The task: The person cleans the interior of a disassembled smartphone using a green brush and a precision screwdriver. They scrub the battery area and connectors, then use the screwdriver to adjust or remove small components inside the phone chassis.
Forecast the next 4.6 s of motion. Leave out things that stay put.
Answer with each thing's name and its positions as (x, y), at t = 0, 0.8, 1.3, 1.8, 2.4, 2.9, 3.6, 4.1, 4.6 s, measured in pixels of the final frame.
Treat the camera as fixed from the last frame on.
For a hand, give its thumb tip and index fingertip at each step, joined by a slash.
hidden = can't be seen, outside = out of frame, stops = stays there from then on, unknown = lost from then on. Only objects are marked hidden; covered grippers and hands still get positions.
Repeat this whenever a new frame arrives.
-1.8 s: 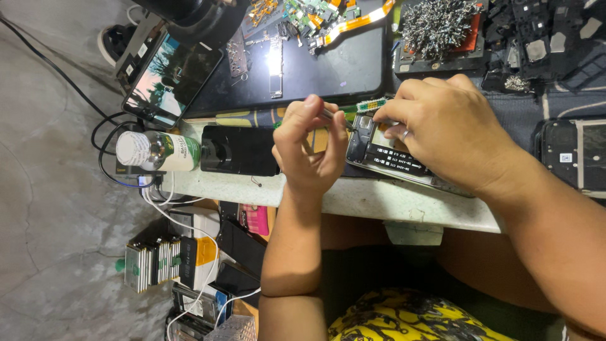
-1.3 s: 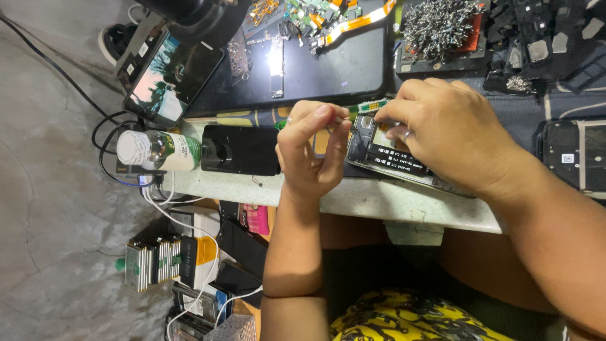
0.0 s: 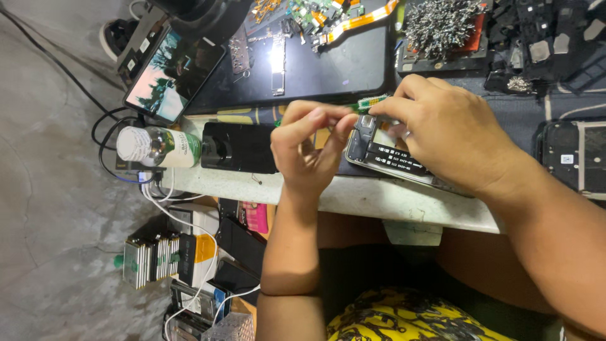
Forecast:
precision screwdriver with red cap: (336, 120) (337, 114) (338, 116) (336, 113) (339, 108) (328, 107) (332, 106) (304, 112) (302, 113)
opened light green smartphone with battery: (402, 156) (400, 156) (402, 155) (402, 156) (405, 157) (406, 155) (411, 155) (419, 148) (419, 149)
left hand: (355, 119)/(317, 108) (342, 117)/(321, 102) (344, 114)/(323, 99) (350, 115)/(319, 95) (345, 115)/(320, 92) (346, 110)/(296, 88) (343, 105)/(303, 84) (319, 109)/(273, 100) (317, 109)/(269, 100)
right hand: (390, 133)/(375, 113) (388, 136)/(374, 114) (390, 134)/(375, 114) (390, 134)/(376, 114) (400, 134)/(377, 114) (385, 136)/(376, 119) (378, 138)/(371, 124) (354, 130)/(362, 126) (365, 127)/(367, 127)

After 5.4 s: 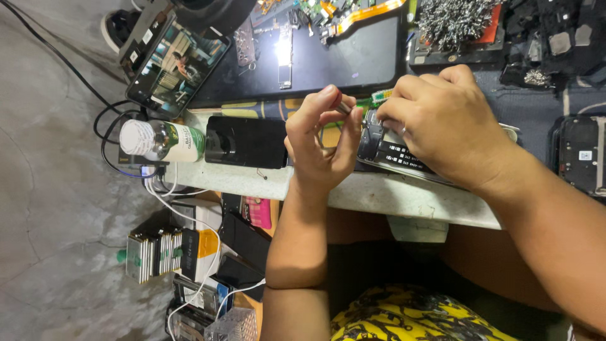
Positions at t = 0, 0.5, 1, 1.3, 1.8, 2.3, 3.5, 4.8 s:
precision screwdriver with red cap: (345, 108) (347, 109) (353, 110) (351, 112) (348, 109) (328, 107) (333, 101) (336, 124)
green toothbrush: (365, 102) (365, 102) (365, 102) (365, 102) (365, 102) (365, 102) (358, 105) (360, 114)
opened light green smartphone with battery: (417, 154) (416, 155) (417, 156) (416, 155) (417, 156) (418, 155) (437, 148) (416, 156)
left hand: (359, 111)/(324, 91) (362, 110)/(327, 92) (365, 115)/(340, 94) (363, 114)/(334, 94) (360, 111)/(330, 91) (347, 104)/(304, 85) (347, 98)/(313, 80) (349, 118)/(317, 109)
right hand: (385, 128)/(385, 123) (384, 128)/(384, 121) (385, 128)/(385, 122) (386, 131)/(384, 121) (387, 132)/(383, 122) (386, 134)/(382, 123) (380, 126)/(379, 122) (400, 126)/(393, 113)

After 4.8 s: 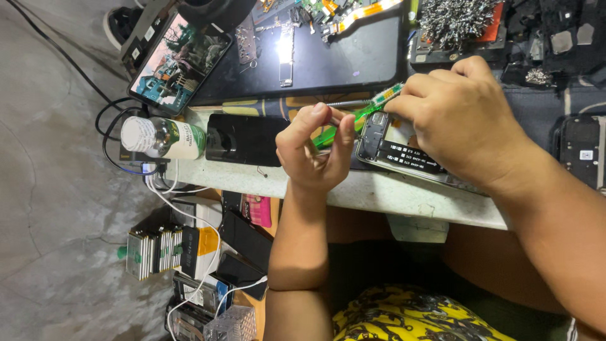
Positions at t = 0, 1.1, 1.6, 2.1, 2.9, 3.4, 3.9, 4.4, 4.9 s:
precision screwdriver with red cap: (336, 122) (343, 124) (341, 120) (342, 117) (350, 108) (369, 116) (383, 117) (383, 113) (376, 117)
opened light green smartphone with battery: (417, 154) (415, 156) (415, 156) (415, 153) (420, 151) (443, 145) (456, 142) (450, 139) (446, 147)
left hand: (350, 116)/(317, 106) (362, 126)/(329, 110) (355, 126)/(320, 102) (355, 120)/(320, 98) (355, 123)/(326, 94) (359, 115)/(346, 96) (378, 116)/(365, 97) stops
right hand: (402, 124)/(394, 111) (408, 126)/(392, 110) (408, 125)/(394, 111) (406, 124)/(392, 110) (412, 117)/(396, 106) (421, 110)/(408, 99) (415, 119)/(403, 110) (416, 121)/(397, 113) (411, 124)/(400, 119)

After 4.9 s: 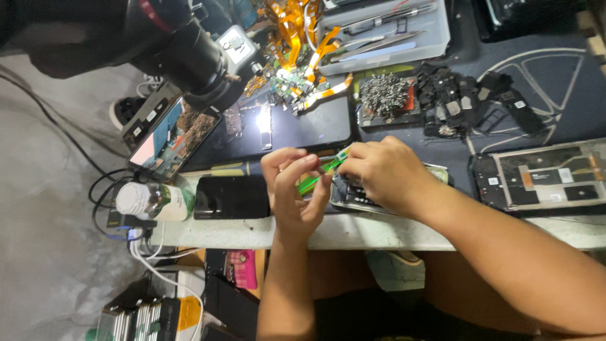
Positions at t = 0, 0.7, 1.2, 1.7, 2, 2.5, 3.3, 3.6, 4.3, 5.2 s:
precision screwdriver with red cap: (322, 170) (308, 165) (306, 166) (306, 165) (309, 167) (312, 169) (313, 172) (311, 168) (309, 166) (299, 164)
left hand: (326, 170)/(309, 157) (319, 163)/(287, 146) (315, 165)/(285, 155) (320, 164)/(291, 153) (322, 165)/(294, 154) (327, 169)/(301, 158) (331, 169)/(299, 155) (320, 166)/(297, 154) (322, 166)/(293, 152) (313, 165)/(281, 154)
right hand: (353, 176)/(345, 174) (347, 180)/(343, 175) (334, 186)/(334, 179) (346, 177)/(336, 175) (346, 178)/(336, 176) (344, 177)/(338, 176) (342, 178)/(338, 177) (345, 179)/(335, 176) (344, 179)/(335, 176) (333, 186)/(336, 177)

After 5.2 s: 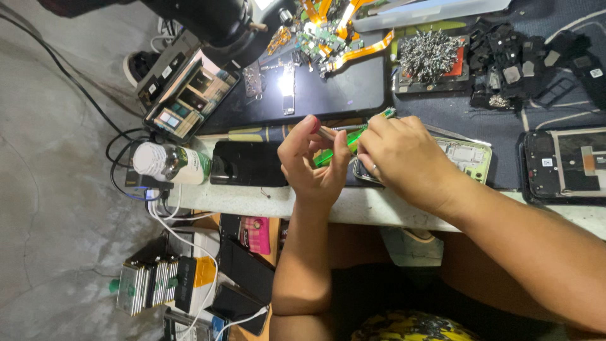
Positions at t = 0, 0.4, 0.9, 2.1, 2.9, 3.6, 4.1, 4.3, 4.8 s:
precision screwdriver with red cap: (328, 134) (329, 131) (341, 137) (345, 144) (342, 143) (341, 142) (327, 135) (332, 142) (334, 155)
left hand: (343, 135)/(308, 121) (344, 134)/(308, 118) (355, 136)/(324, 120) (353, 142)/(332, 128) (358, 141)/(328, 123) (357, 147)/(324, 125) (344, 136)/(303, 116) (349, 143)/(316, 123) (348, 154)/(315, 140)

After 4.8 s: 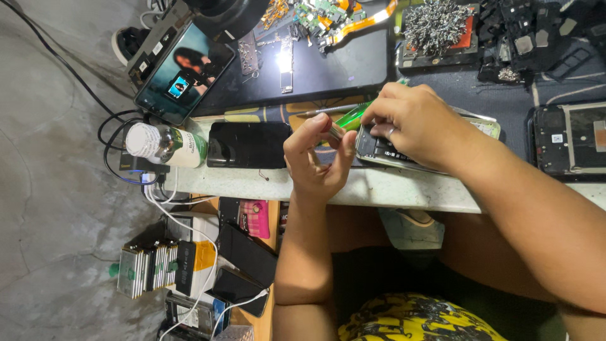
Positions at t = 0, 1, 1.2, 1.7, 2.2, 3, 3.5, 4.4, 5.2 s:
precision screwdriver with red cap: (337, 133) (347, 131) (349, 131) (350, 132) (346, 135) (353, 131) (350, 131) (348, 128) (347, 133)
left hand: (352, 131)/(317, 116) (354, 136)/(332, 116) (357, 138)/(333, 121) (357, 134)/(335, 119) (349, 137)/(329, 122) (366, 127)/(338, 113) (354, 137)/(332, 118) (364, 130)/(328, 107) (361, 135)/(330, 114)

